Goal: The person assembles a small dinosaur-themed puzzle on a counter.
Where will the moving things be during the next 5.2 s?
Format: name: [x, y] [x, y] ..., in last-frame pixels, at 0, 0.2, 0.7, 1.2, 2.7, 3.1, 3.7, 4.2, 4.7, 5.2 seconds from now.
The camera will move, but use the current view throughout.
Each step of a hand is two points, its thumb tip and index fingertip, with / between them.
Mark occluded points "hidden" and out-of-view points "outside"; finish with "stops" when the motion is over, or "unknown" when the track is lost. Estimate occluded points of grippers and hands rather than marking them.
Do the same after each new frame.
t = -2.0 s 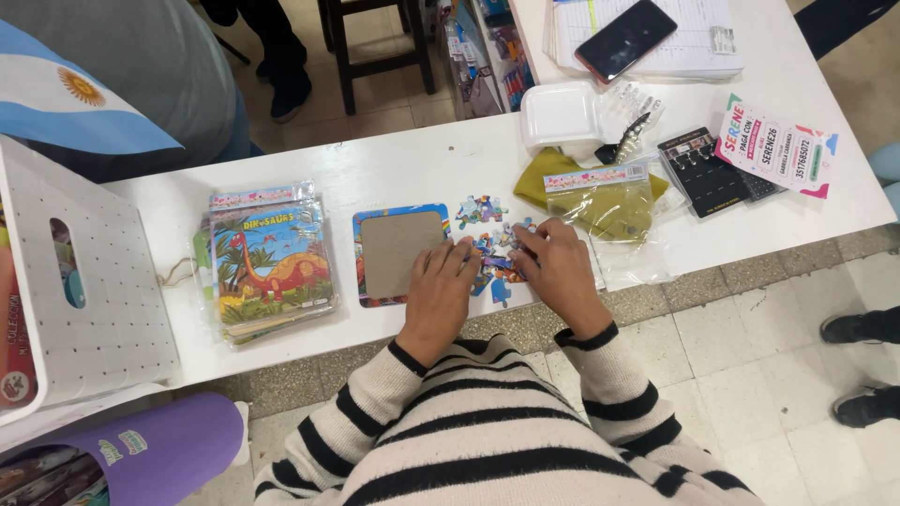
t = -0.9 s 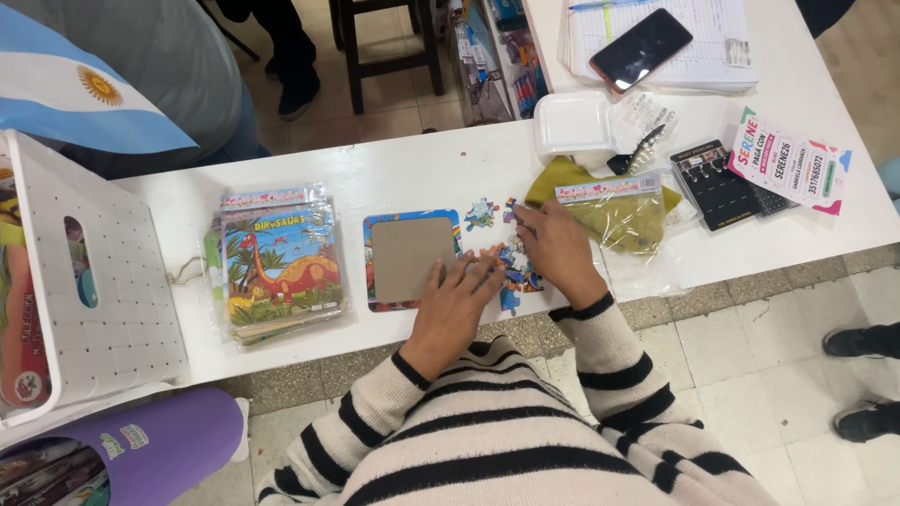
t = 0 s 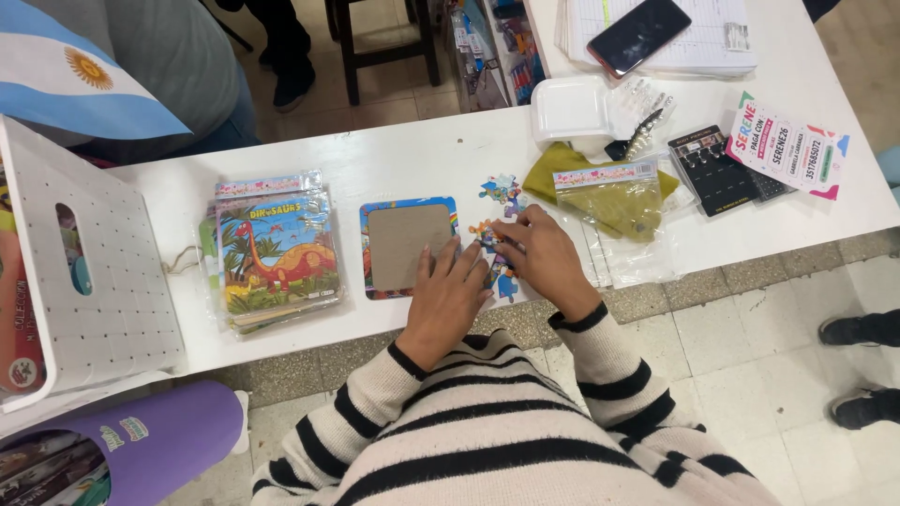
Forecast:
left hand: [486, 292]/[482, 263] [494, 295]/[489, 257] [485, 298]/[480, 265] [471, 301]/[470, 281] [495, 295]/[493, 257] [494, 294]/[495, 257] [492, 293]/[492, 255] [494, 293]/[495, 254] [481, 262]/[474, 237] [480, 268]/[481, 246]
right hand: [500, 246]/[495, 218] [511, 245]/[497, 220] [504, 266]/[508, 239] [505, 250]/[507, 216] [530, 244]/[532, 228] [512, 241]/[527, 223] [522, 215]/[518, 203] [515, 226]/[513, 210] [522, 211]/[526, 191] [516, 238]/[522, 211]

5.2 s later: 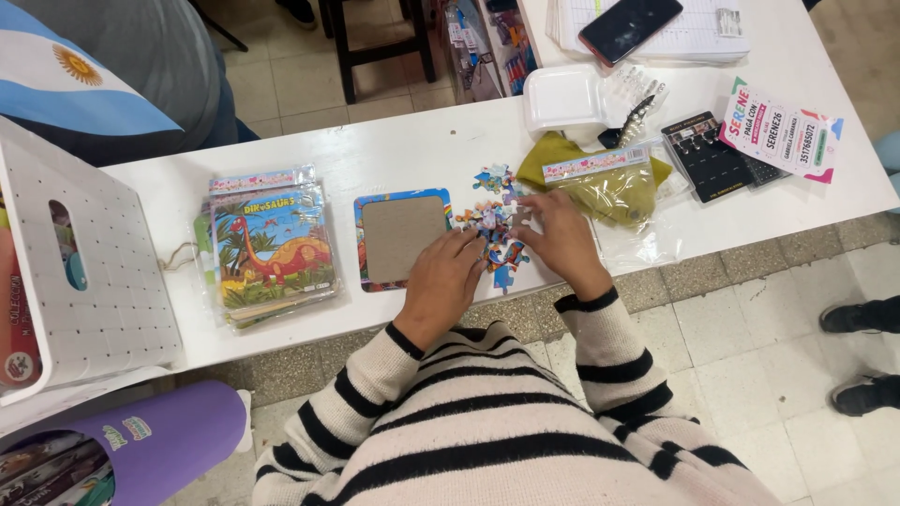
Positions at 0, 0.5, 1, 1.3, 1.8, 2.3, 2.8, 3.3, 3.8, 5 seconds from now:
white multicolored puzzle piece: hidden [496, 252] [458, 268] [439, 267] [438, 275] [432, 285] [507, 242] hidden hidden hidden
red and blue puzzle piece: hidden hidden hidden hidden [527, 255] [527, 255] [525, 269] [524, 281] [500, 267] [429, 249]
left hand: [481, 262]/[481, 240] [469, 251]/[492, 247] [442, 257]/[440, 244] [422, 277]/[423, 268] [375, 290]/[374, 266] [428, 298]/[427, 279] [426, 284]/[426, 273] [450, 293]/[450, 283] [443, 302]/[440, 286] [431, 277]/[427, 258]
right hand: [517, 232]/[522, 204] [506, 260]/[510, 251] [469, 288]/[463, 267] [448, 271]/[441, 245] [446, 284]/[430, 262] [446, 296]/[435, 274] [504, 256]/[501, 236] [512, 294]/[529, 276] [509, 277]/[498, 260] [445, 256]/[447, 246]

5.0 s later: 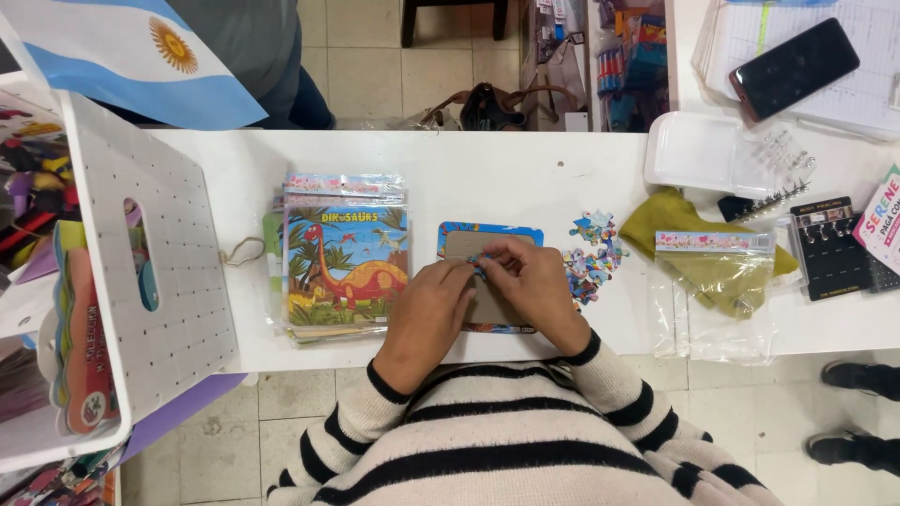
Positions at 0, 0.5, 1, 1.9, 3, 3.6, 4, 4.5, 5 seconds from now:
red and blue puzzle piece: [475, 263] [542, 258] [507, 287] [518, 298] [513, 295] [517, 301] [517, 298] [511, 299] [508, 294]
left hand: [470, 292]/[469, 269] [489, 303]/[493, 276] [489, 292]/[497, 274] [501, 284]/[520, 269] [507, 300]/[517, 279] [497, 297]/[511, 285] [500, 299]/[519, 284] [496, 298]/[512, 288] [497, 294]/[509, 283]
right hand: [485, 261]/[488, 248] [554, 266]/[555, 249] [523, 292]/[513, 275] [524, 311]/[522, 289] [523, 299]/[525, 291] [523, 313]/[525, 292] [524, 313]/[526, 292] [523, 311]/[521, 294] [519, 324]/[514, 315]

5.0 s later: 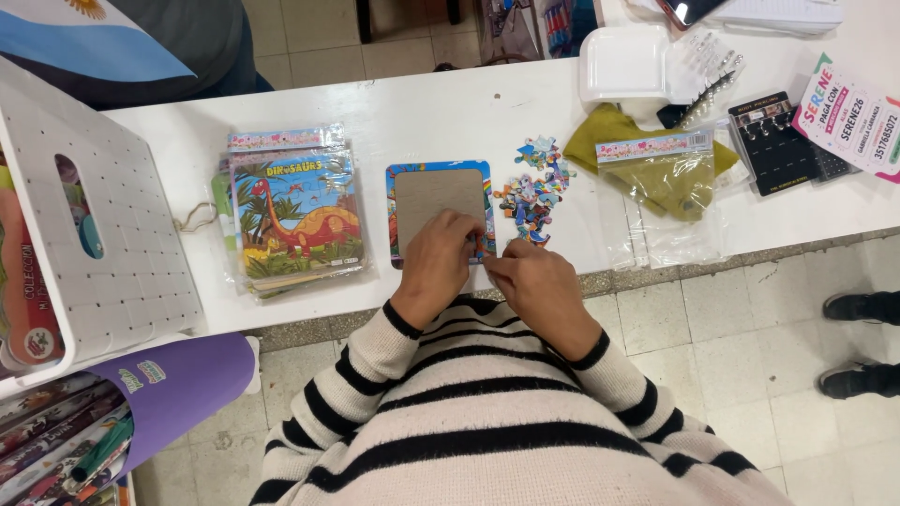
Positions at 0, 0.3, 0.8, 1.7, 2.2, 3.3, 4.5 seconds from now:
right hand: [491, 273]/[487, 265] [491, 272]/[486, 265] [490, 265]/[487, 241] [499, 267]/[499, 252] [488, 275]/[481, 263] [486, 266]/[491, 245] [487, 269]/[491, 243]

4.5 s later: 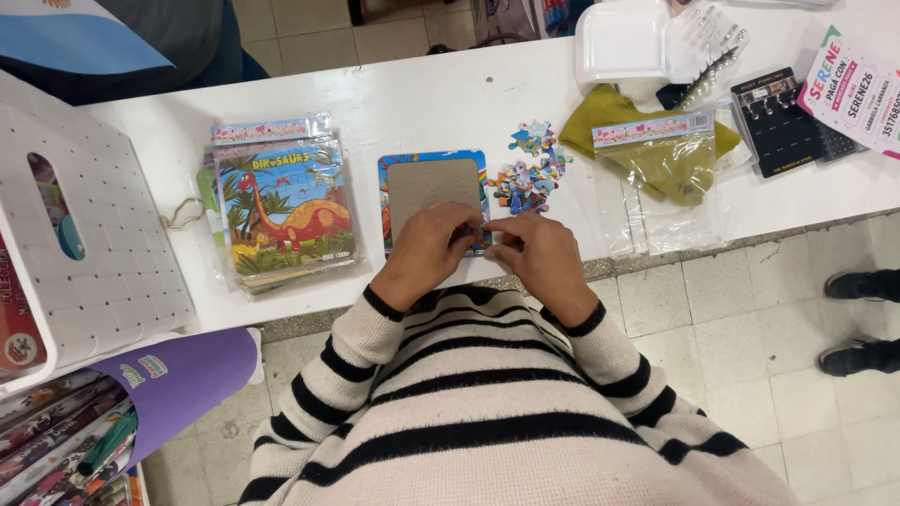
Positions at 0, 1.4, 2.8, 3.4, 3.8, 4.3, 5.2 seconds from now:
blue puzzle piece: hidden hidden [517, 235] [493, 221] [551, 192] hidden hidden
left hand: [470, 239]/[478, 220] [463, 236]/[469, 219] [470, 236]/[459, 218] [478, 228]/[481, 213] [474, 224]/[478, 213] [487, 242]/[496, 228] [478, 245]/[490, 228]
right hand: [487, 254]/[490, 227] [489, 249]/[490, 229] [517, 243]/[515, 229] [499, 236]/[505, 191] [555, 202]/[554, 185] [507, 248]/[536, 231] [531, 205]/[534, 181]

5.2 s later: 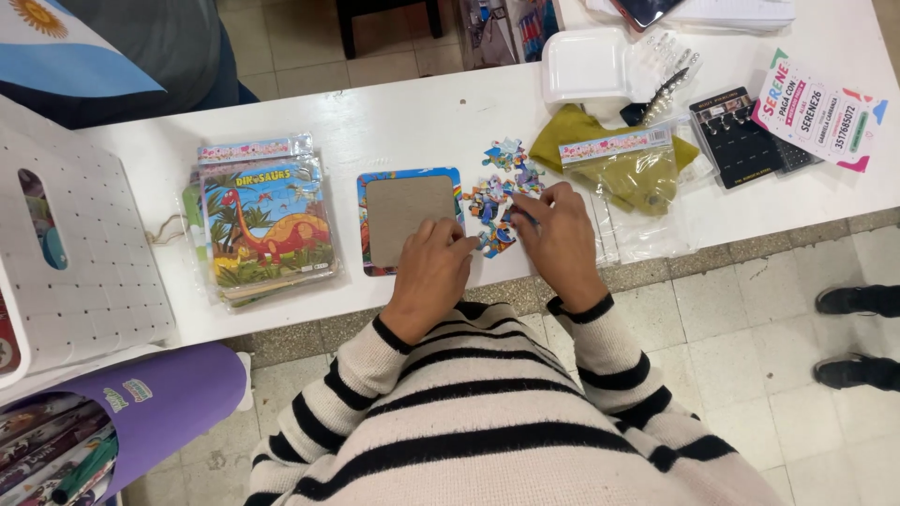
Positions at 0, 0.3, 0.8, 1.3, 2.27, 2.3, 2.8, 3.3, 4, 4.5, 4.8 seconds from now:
blue patterned puzzle piece: hidden hidden hidden hidden [510, 213] [512, 213] [462, 250] stops
left hand: [467, 260]/[478, 242] [485, 270]/[484, 225] [491, 256]/[477, 201] [487, 253]/[485, 215] [488, 253]/[486, 209] [488, 253]/[486, 210] [451, 243]/[446, 239] [449, 238]/[440, 237] [455, 247]/[450, 242] stops
right hand: [516, 220]/[518, 198] [513, 216]/[517, 190] [509, 219]/[513, 192] [497, 222]/[501, 199] [515, 220]/[517, 212] [517, 221]/[519, 213] [474, 260]/[473, 239] stops

